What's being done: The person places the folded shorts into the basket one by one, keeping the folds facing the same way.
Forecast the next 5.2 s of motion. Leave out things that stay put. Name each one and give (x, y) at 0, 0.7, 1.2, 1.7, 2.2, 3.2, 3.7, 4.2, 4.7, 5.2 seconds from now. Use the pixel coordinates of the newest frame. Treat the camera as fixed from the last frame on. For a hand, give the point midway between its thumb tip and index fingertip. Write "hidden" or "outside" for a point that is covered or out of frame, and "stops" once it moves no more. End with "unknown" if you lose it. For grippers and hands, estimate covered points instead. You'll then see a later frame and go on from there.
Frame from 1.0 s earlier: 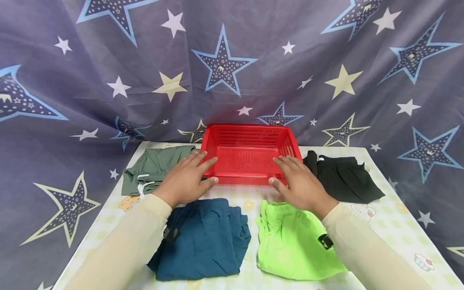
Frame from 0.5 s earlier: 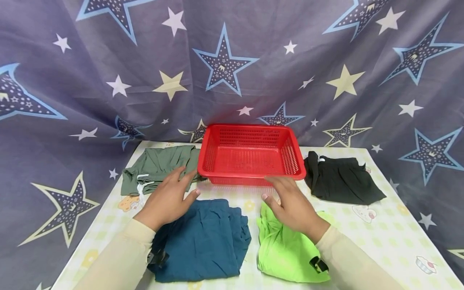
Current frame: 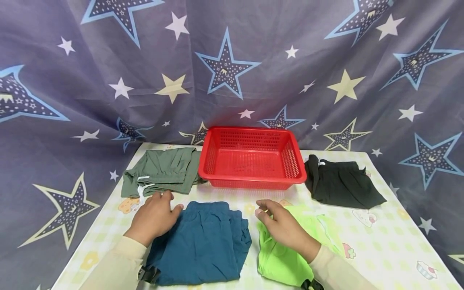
teal blue folded shorts: (204, 243) (204, 243) (204, 243) (203, 242) (202, 242) (210, 237) (211, 235) (218, 232) (224, 229) (231, 215)
left hand: (172, 201) (163, 218) (165, 221) (170, 219) (173, 218) (179, 217) (180, 217) (186, 213) (188, 209) (194, 195)
right hand: (250, 206) (242, 232) (238, 240) (232, 237) (228, 238) (231, 235) (236, 231) (243, 227) (251, 222) (260, 207)

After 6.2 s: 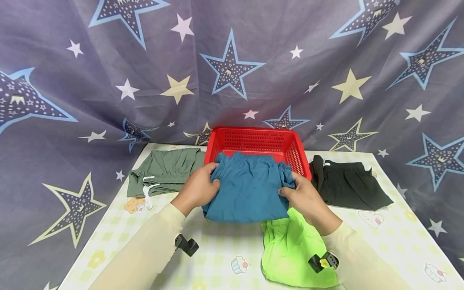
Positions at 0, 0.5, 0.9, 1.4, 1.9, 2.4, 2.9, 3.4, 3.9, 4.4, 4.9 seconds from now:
teal blue folded shorts: (248, 188) (251, 178) (253, 170) (253, 162) (252, 158) (254, 156) (255, 154) (257, 156) (253, 160) stops
left hand: (214, 170) (218, 162) (219, 156) (222, 149) (223, 144) (225, 146) (231, 151) (233, 157) (234, 163) stops
right hand: (272, 182) (273, 172) (273, 166) (273, 159) (272, 154) (272, 150) (273, 149) (273, 153) (268, 157) (269, 156) (270, 153)

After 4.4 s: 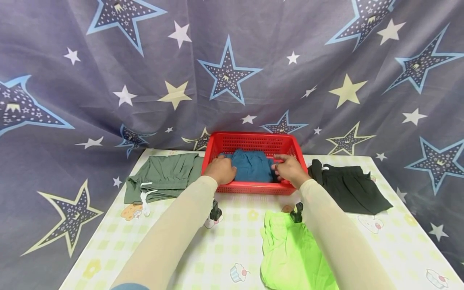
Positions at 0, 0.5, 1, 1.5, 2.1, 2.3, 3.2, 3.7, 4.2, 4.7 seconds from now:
left hand: (227, 167) (230, 166) (235, 168) (239, 177) (242, 206) (242, 211) (252, 235) (254, 245) (259, 248) (260, 249)
right hand: (268, 161) (268, 158) (277, 159) (287, 167) (310, 183) (317, 190) (329, 216) (329, 239) (332, 247) (325, 248)

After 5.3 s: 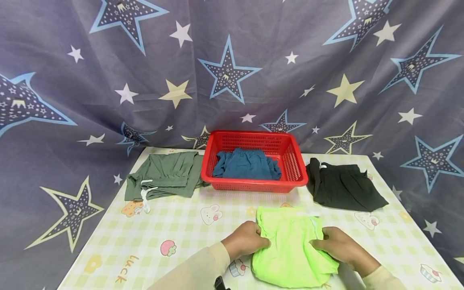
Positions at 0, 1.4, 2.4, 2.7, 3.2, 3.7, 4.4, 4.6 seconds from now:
neon green folded shorts: (292, 246) (261, 238) (257, 234) (257, 230) (259, 220) (261, 206) (259, 188) (259, 185)
left hand: (259, 243) (227, 224) (222, 228) (221, 223) (220, 213) (221, 200) (224, 182) (226, 179)
right hand: (305, 241) (281, 232) (279, 225) (281, 221) (286, 209) (288, 197) (284, 179) (283, 176)

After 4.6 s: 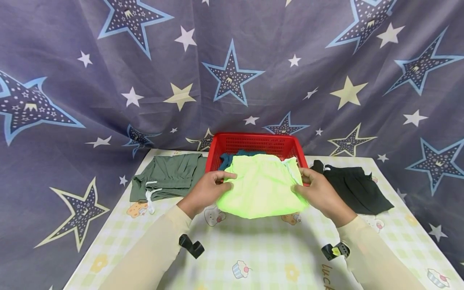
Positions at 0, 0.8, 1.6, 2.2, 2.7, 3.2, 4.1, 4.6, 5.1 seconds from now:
neon green folded shorts: (262, 186) (258, 174) (256, 163) (255, 160) (255, 166) stops
left hand: (229, 181) (227, 169) (226, 157) (226, 157) (225, 164) (225, 167) (200, 155) (165, 177) (166, 187)
right hand: (286, 178) (279, 168) (276, 157) (274, 154) (272, 164) (273, 165) (316, 154) (335, 180) (288, 194)

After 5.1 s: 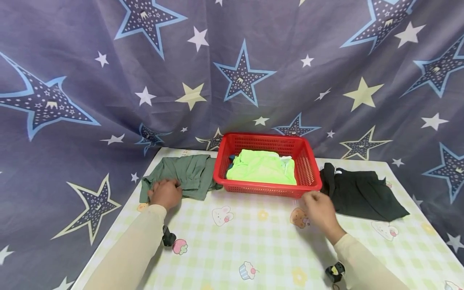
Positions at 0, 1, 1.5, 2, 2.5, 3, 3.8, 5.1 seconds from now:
gray-green folded shorts with white drawstring: (181, 177) (185, 203) (186, 204) (187, 210) (198, 224) (228, 232) (256, 233) (258, 237)
left hand: (175, 185) (173, 212) (150, 200) (156, 209) (166, 221) (198, 226) (223, 227) (230, 226)
right hand: (297, 196) (235, 205) (215, 204) (209, 215) (227, 224) (260, 234) (280, 227) (286, 229)

